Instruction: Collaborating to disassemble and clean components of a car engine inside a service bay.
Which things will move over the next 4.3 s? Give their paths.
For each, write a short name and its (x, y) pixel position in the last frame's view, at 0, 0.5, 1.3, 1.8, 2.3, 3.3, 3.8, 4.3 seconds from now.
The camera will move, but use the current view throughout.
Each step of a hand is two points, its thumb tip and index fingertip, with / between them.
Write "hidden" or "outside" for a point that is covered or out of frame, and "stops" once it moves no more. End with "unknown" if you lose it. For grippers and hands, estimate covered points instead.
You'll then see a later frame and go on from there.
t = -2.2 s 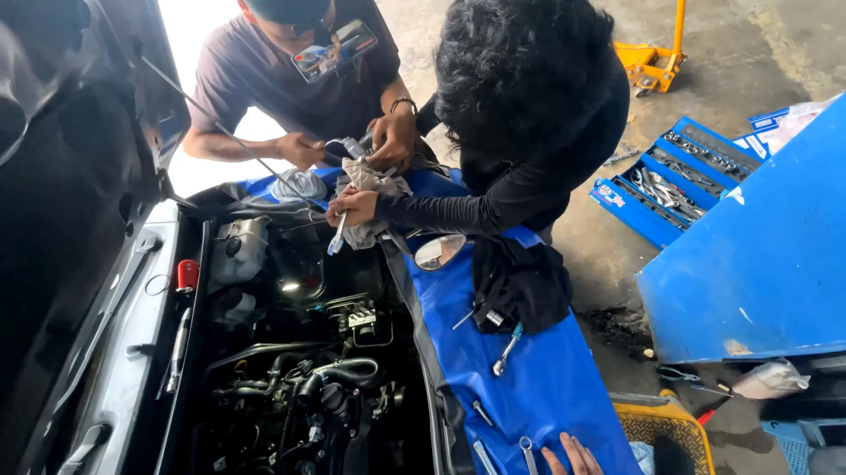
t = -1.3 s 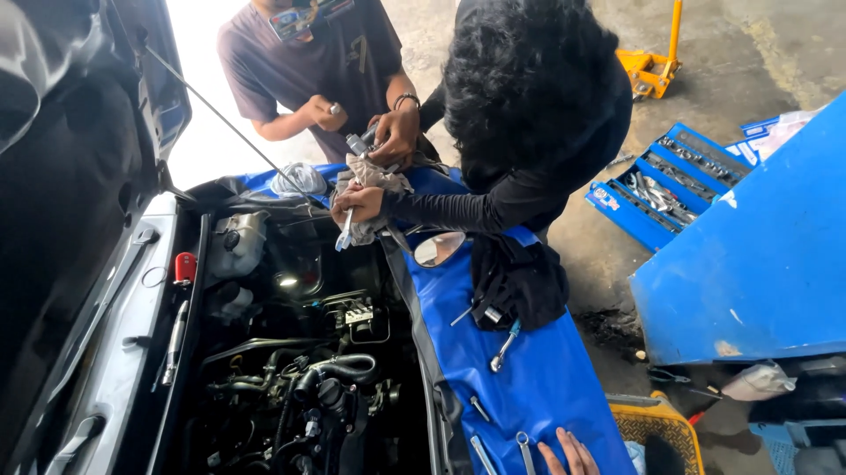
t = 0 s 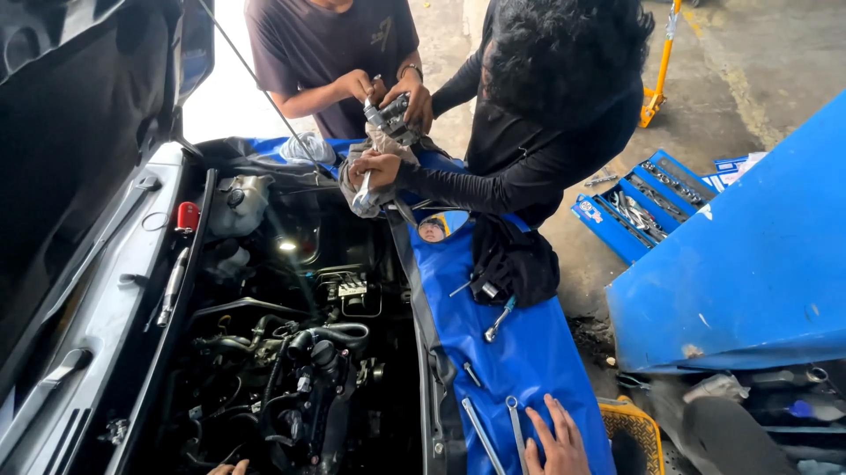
right hand: (532, 442)/(530, 410) (531, 435)/(531, 404) (532, 434)/(530, 401) (530, 432)/(528, 401) (590, 342)/(568, 336) (602, 319)/(573, 314) (463, 361)/(442, 363) (511, 364)/(496, 368)

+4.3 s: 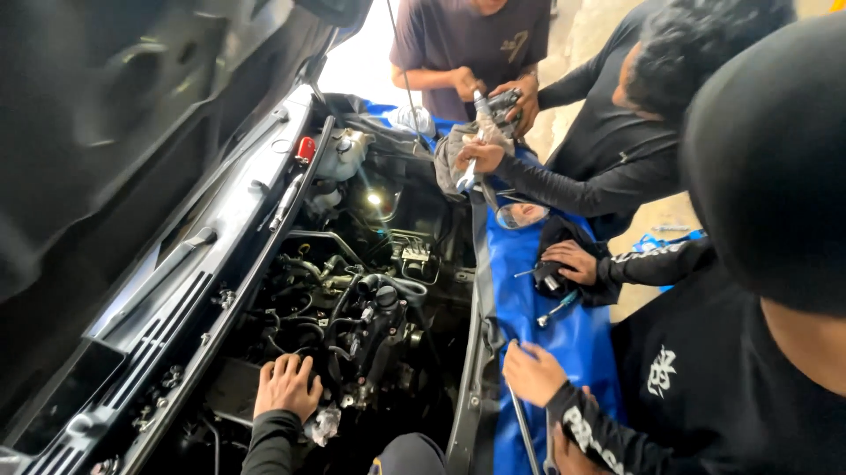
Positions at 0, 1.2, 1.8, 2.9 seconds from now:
right hand: (537, 375)/(522, 374) (434, 335)/(447, 271) (455, 456)/(450, 432) outside/(497, 464)

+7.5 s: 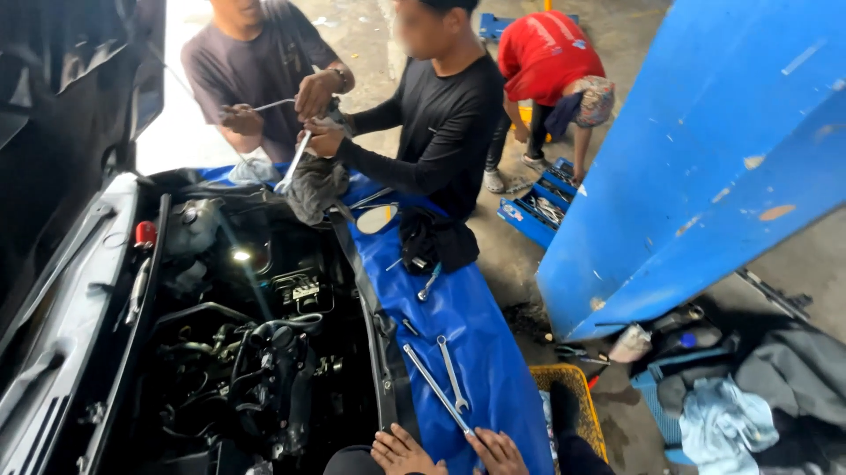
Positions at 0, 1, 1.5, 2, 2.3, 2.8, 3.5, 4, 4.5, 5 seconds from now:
left hand: (438, 463)/(388, 424) (432, 429)/(387, 388) (439, 439)/(388, 401) (445, 442)/(394, 404) (444, 442)/(394, 406) (442, 442)/(397, 405) (450, 438)/(401, 402) (444, 427)/(405, 405) (280, 415)/(248, 399) (262, 416)/(242, 406)
right hand: (477, 458)/(471, 433) (475, 447)/(471, 408) (481, 450)/(477, 412) (482, 454)/(480, 414) (483, 455)/(480, 416) (485, 454)/(482, 413) (489, 451)/(485, 412) (471, 429)/(467, 390) (432, 419)/(419, 396) (426, 430)/(414, 402)

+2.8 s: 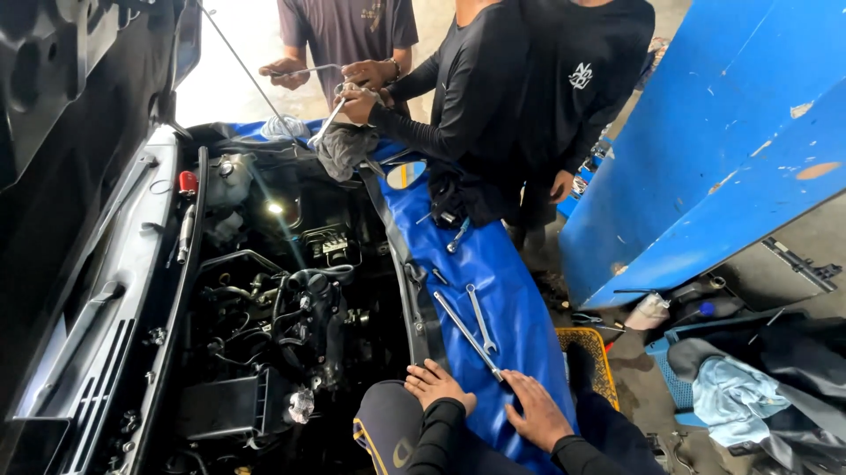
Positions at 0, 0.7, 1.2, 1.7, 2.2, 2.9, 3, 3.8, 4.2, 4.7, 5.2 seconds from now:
left hand: (465, 395)/(421, 360) (471, 393)/(424, 358) (466, 383)/(428, 361) (312, 363)/(283, 346) (295, 363)/(276, 354) (290, 367)/(274, 359) stops
right hand: (507, 407)/(504, 369) (510, 404)/(507, 368) (495, 381)/(492, 346) (459, 370)/(446, 349) (451, 381)/(440, 355) (452, 388)/(442, 364) stops

